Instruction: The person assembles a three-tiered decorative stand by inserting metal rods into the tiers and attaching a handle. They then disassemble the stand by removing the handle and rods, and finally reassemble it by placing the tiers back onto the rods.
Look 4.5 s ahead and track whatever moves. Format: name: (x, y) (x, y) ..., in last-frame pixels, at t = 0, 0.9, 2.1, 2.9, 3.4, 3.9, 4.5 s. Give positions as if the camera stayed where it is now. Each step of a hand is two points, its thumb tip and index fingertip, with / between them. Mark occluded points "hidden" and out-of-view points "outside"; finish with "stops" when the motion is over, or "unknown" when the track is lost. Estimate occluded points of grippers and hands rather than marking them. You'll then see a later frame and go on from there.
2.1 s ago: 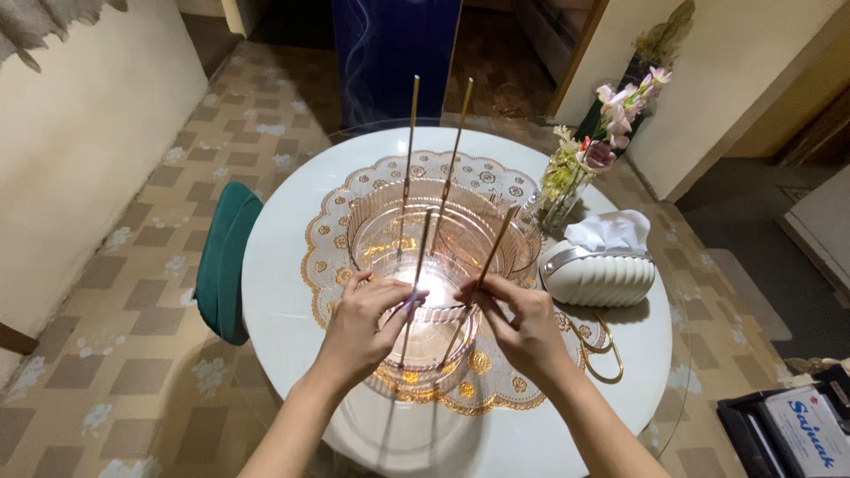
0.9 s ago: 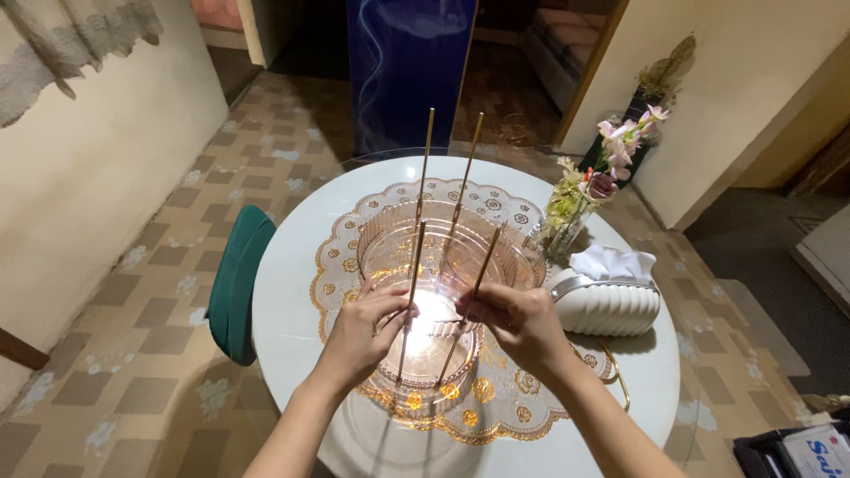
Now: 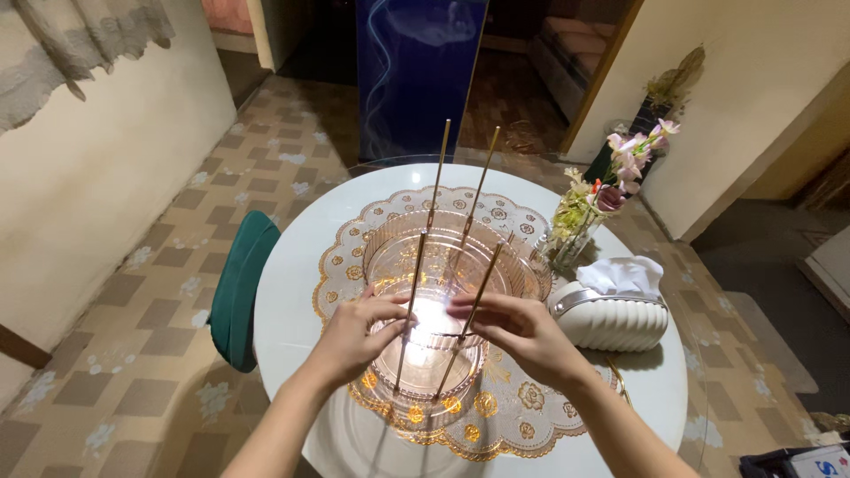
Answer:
gold metal rod: (483, 288) (490, 280) (488, 278) (479, 291) (486, 279) (488, 302) (534, 268)
left hand: (403, 324)/(413, 320) (408, 324)/(413, 318) (404, 323)/(410, 318) (399, 323)/(411, 320) (404, 323)/(410, 318) (408, 332)/(415, 333) (450, 340)/(451, 332)
right hand: (478, 325)/(458, 298) (469, 315)/(466, 313) (471, 318)/(471, 306) (463, 333)/(454, 321) (463, 315)/(465, 309) (487, 310)/(479, 296) (524, 262)/(521, 260)

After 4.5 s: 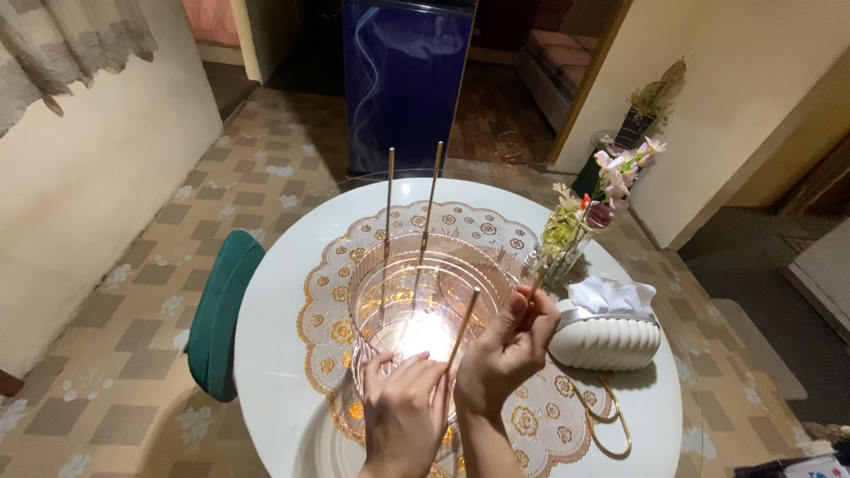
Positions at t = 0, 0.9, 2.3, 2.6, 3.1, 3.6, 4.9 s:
gold metal rod: (530, 304) (490, 317) (478, 304) (492, 313) (485, 309) (471, 307) (477, 304)
left hand: (443, 379)/(444, 370) (401, 371)/(407, 363) (396, 356)/(402, 346) (414, 361)/(424, 349) (410, 350)/(413, 340) (403, 334)/(397, 334) (410, 334)/(400, 337)
right hand: (520, 298)/(516, 294) (507, 294)/(486, 330) (489, 308)/(458, 303) (453, 376)/(452, 349) (453, 380)/(463, 368) (442, 373)/(449, 357) (446, 373)/(452, 354)

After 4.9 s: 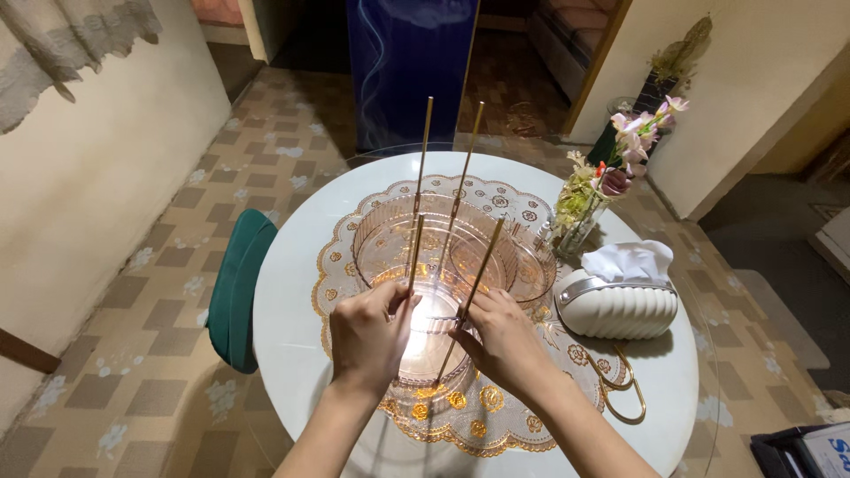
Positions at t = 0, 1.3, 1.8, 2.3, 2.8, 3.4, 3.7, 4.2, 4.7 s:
gold metal rod: (482, 268) (455, 263) (452, 254) (508, 270) (481, 279) (469, 279) (474, 284) (441, 287) (437, 284)
left hand: (416, 295)/(406, 299) (448, 301)/(451, 291) (392, 287)/(396, 271) (455, 347)/(454, 309) (410, 319)/(418, 305) (407, 304)/(404, 304) (397, 321)/(380, 294) (430, 319)/(440, 302) (434, 314)/(431, 312)
right hand: (452, 334)/(458, 316) (457, 334)/(466, 326) (443, 332)/(446, 305) (512, 311)/(512, 275) (455, 332)/(456, 320) (442, 333)/(450, 322) (460, 336)/(465, 312) (450, 335)/(447, 325) (449, 334)/(448, 325)

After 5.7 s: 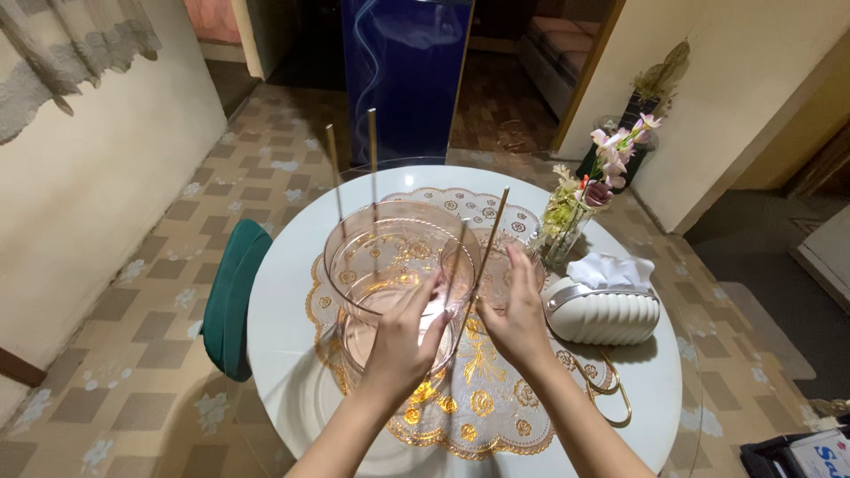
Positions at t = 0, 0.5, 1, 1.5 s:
gold metal rod: (490, 239) (470, 257) (472, 266) (497, 233)
left hand: (444, 314)/(437, 272) (410, 306)/(413, 296) (417, 309)/(415, 306) (439, 339)/(432, 333)
right hand: (480, 302)/(510, 248) (449, 318)/(453, 302) (456, 307)/(463, 281) (456, 256)/(447, 250)

